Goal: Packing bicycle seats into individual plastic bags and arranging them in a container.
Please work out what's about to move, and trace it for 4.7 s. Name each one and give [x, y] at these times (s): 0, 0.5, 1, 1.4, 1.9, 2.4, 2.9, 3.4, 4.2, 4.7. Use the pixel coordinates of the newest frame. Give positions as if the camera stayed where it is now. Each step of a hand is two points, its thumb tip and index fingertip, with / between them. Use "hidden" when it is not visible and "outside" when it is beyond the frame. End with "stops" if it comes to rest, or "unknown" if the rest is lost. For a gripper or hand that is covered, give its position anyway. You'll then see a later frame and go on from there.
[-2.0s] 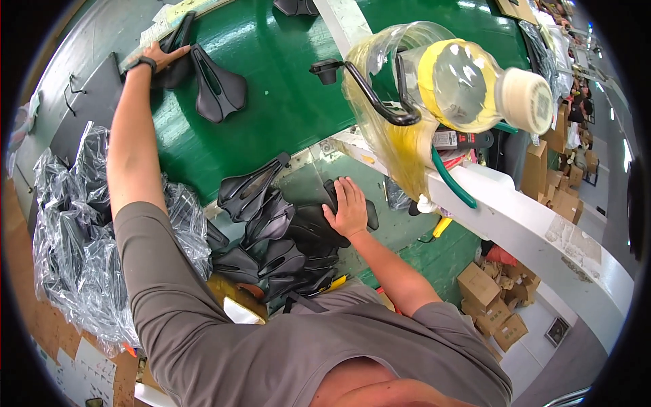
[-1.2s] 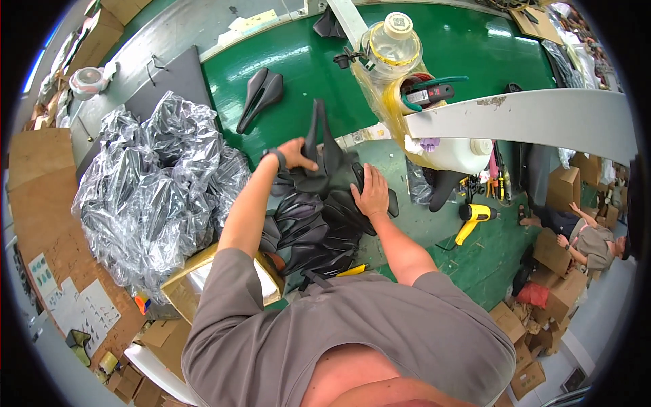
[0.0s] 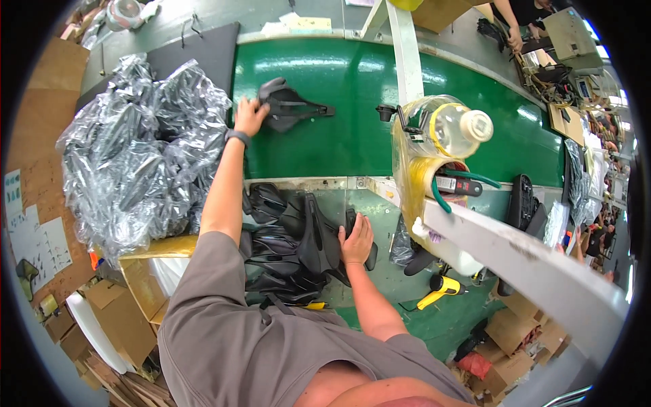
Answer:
black bicycle seat: [273, 92] [268, 180] [236, 249] stops
black bicycle seat: [294, 109] [294, 190] [260, 296] [248, 347] [290, 354] [263, 350] [222, 337] [174, 333] [186, 356] [92, 257]
clear plastic bag: hidden hidden hidden hidden hidden [199, 258] [190, 273] [178, 305] [202, 334] [106, 217]
left hand: [278, 109]/[272, 106] [278, 194]/[276, 197] [241, 278]/[234, 275] [212, 269]/[217, 273] [229, 257]/[228, 256] [229, 264]/[224, 261] [193, 280]/[198, 280] [160, 301]/[164, 302] [184, 355]/[192, 355] [91, 239]/[91, 234]
right hand: [347, 227]/[366, 214] [363, 224]/[372, 215] [284, 280]/[299, 256] [256, 336]/[257, 321] [292, 347]/[297, 343] [270, 345]/[277, 337] [235, 338]/[241, 326] [199, 330]/[194, 321] [215, 335]/[221, 319] [235, 288]/[245, 273]

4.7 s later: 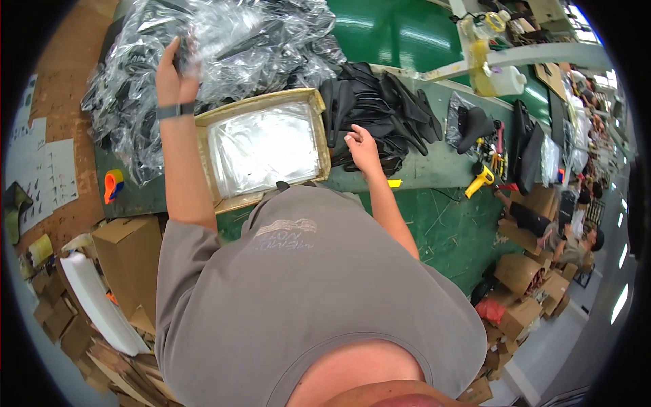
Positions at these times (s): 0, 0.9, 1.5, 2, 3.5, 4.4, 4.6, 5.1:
black bicycle seat: [368, 132] [378, 151] [288, 149] [312, 178] hidden hidden hidden hidden
black bicycle seat: hidden hidden [366, 173] [366, 173] [367, 146] [375, 216] [363, 214] [352, 176]
clear plastic bag: [264, 150] [271, 139] [266, 179] [294, 163] hidden hidden hidden hidden
left hand: [191, 50]/[190, 48] [287, 140]/[288, 141] [278, 173]/[285, 169] [288, 151]/[290, 157] [304, 153]/[303, 149] [292, 136]/[291, 137] [297, 134]/[288, 129] [288, 143]/[286, 143]
right hand: [344, 137]/[350, 125] [379, 177]/[375, 160] [304, 162]/[296, 161] [327, 206]/[332, 183] [376, 150]/[390, 134] [395, 192]/[388, 189] [372, 194]/[352, 202] [353, 205]/[351, 197]

